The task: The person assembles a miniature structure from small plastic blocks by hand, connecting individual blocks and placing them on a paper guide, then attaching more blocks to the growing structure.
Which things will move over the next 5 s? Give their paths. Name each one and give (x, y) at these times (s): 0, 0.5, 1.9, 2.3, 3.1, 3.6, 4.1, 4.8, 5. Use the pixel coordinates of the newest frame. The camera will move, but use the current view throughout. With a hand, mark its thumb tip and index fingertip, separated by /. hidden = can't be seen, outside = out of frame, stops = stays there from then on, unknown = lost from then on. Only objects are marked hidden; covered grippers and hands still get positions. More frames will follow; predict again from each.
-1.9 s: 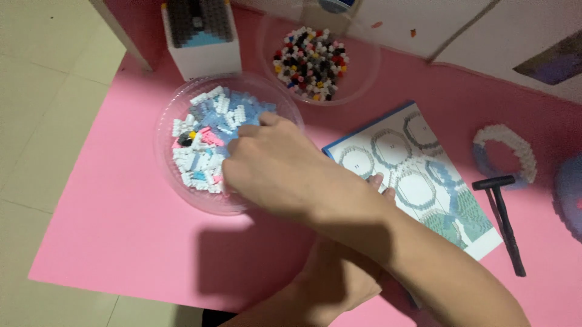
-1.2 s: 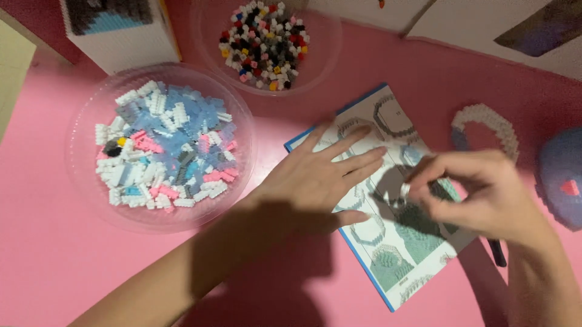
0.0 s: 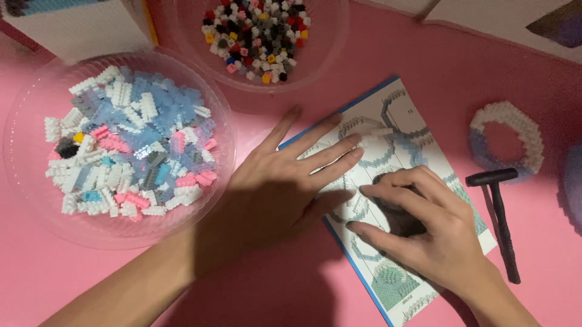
curved white block strip: (378, 133) (378, 133) (378, 133) (378, 133) (378, 133) (378, 133) (378, 133) (385, 153) (387, 157)
translucent blue block strip: (412, 149) (412, 149) (412, 149) (412, 149) (412, 149) (412, 149) (412, 149) (406, 142) (404, 168)
left hand: (351, 200)/(363, 150) (343, 183)/(354, 154) (343, 181)/(354, 156) (340, 177)/(352, 157) (346, 178)/(353, 156) (348, 188)/(351, 143) (352, 182)/(351, 159) (358, 197)/(343, 176) (367, 208)/(352, 166)
right hand: (352, 224)/(362, 192) (362, 223)/(360, 199) (360, 224)/(356, 201) (360, 223)/(356, 200) (355, 217)/(352, 201) (355, 220)/(352, 204) (356, 216)/(354, 200) (410, 156)/(416, 135) (432, 150)/(435, 173)

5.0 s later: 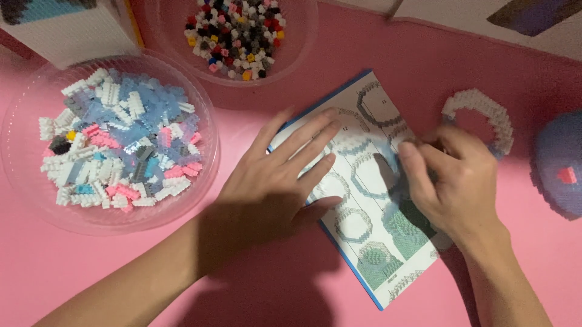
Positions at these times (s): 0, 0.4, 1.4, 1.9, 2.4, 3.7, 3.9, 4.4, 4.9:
paper instruction sheet: (373, 183) (377, 185) (381, 184) (380, 185) (378, 190) (382, 199) stops
curved white block strip: (364, 151) (372, 163) (374, 162) (374, 163) (372, 169) (370, 173) (371, 172) (371, 173) (363, 179)
translucent blue block strip: (383, 166) (382, 250) stops
left hand: (346, 198)/(332, 160) (335, 195)/(353, 162) (348, 209)/(328, 120) (353, 212)/(323, 131) (343, 231)/(314, 131) (338, 241)/(302, 179) (341, 248)/(295, 196) (342, 250)/(302, 185) (342, 213)/(318, 146)
right hand: (408, 142)/(413, 164) (362, 175)/(367, 147) (379, 163)/(385, 158) (376, 167)/(384, 157) (375, 171)/(380, 162) (372, 179)/(377, 166) (372, 178)/(378, 166) (373, 180)/(377, 167) (344, 120)/(348, 118)

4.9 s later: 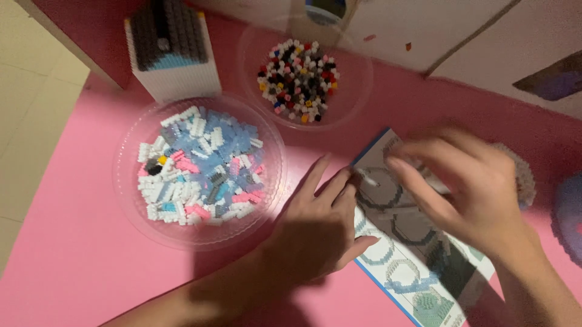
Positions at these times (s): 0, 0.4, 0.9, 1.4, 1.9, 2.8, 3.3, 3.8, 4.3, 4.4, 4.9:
tiny white block: hidden hidden hidden (412, 241) (401, 232) (391, 223) stops
left hand: (374, 243)/(359, 179) (378, 242)/(349, 206) (426, 283)/(401, 239) (205, 225)/(208, 212) (175, 205)/(174, 197) (169, 185)/(165, 166) (209, 215)/(198, 183) (191, 188)/(198, 174) (209, 216)/(205, 190) (215, 211)/(209, 193) (217, 199)/(214, 185)
right hand: (392, 160)/(395, 158) (296, 108)/(299, 107) (311, 87)/(307, 99) (416, 245)/(414, 240) (406, 236)/(402, 230) (393, 234)/(393, 219) (394, 233)/(391, 218) (396, 236)/(393, 222) (396, 237)/(393, 226) (396, 237)/(393, 227) (398, 236)/(394, 215)

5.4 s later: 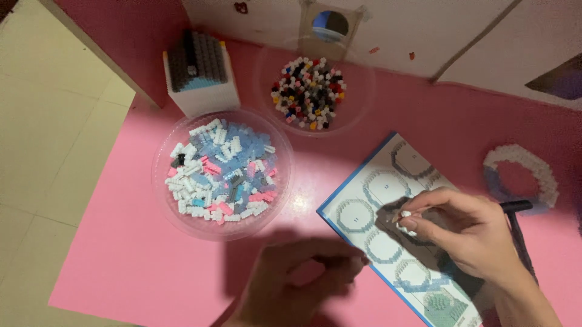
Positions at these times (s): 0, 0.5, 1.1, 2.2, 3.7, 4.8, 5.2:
tiny white block: (405, 214) (406, 214) (396, 213) (394, 213) (392, 209) stops
small white block: (316, 196) (399, 218) (387, 217) (384, 217) (385, 212) (386, 210) hidden
left hand: (354, 268)/(359, 259) (394, 215)/(395, 210) (388, 208)/(387, 186) (382, 210)/(387, 191) (383, 207)/(392, 208) stops
right hand: (408, 223)/(410, 213) (405, 221)/(407, 213) (398, 217)/(395, 207) (399, 220)/(393, 208) (396, 214)/(389, 209) (397, 213)/(392, 207) (397, 210)/(395, 207)

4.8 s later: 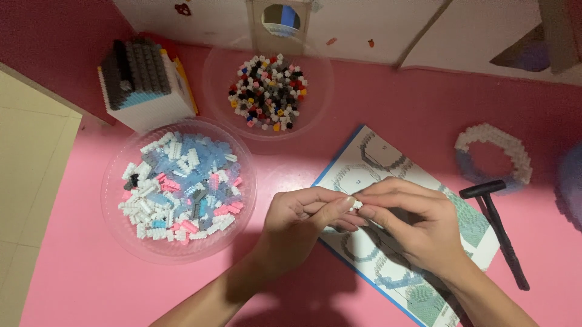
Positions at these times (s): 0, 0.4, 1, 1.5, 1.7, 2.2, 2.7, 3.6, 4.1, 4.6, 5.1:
tiny white block: (357, 204) (358, 203) (360, 199) (358, 200) (358, 201) (358, 200) (395, 207) (391, 200) stops
small white block: (353, 208) hidden hidden hidden hidden hidden (389, 208) (388, 202) stops
left hand: (348, 200)/(357, 207) (350, 202)/(358, 204) (353, 201)/(352, 202) (348, 200)/(359, 202) (348, 202)/(355, 199) (346, 202)/(360, 203) (271, 320)/(295, 252) (175, 230)/(179, 213) (178, 210)/(165, 209) (154, 184)/(153, 180) (192, 203)/(201, 192)
right hand: (364, 210)/(358, 204) (363, 207)/(361, 204) (364, 208)/(359, 202) (362, 206)/(361, 203) (361, 206)/(360, 205) (363, 206)/(359, 204) (393, 213)/(398, 208) (395, 206)/(389, 195) stops

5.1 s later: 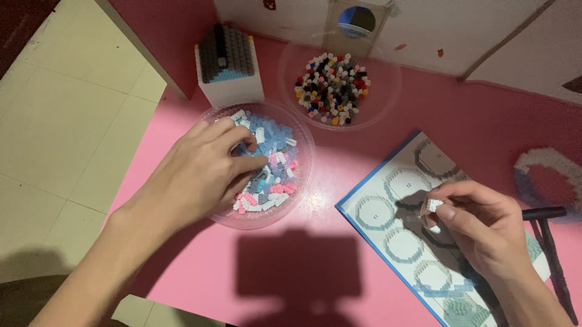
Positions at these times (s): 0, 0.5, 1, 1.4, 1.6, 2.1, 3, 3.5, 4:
left hand: (252, 176)/(262, 167) (251, 162)/(247, 158) (212, 193)/(204, 180) (238, 269)/(229, 197) (243, 267)/(229, 196) (238, 257)/(217, 205) (241, 247)/(219, 201) (243, 247)/(225, 206) (250, 246)/(224, 212)

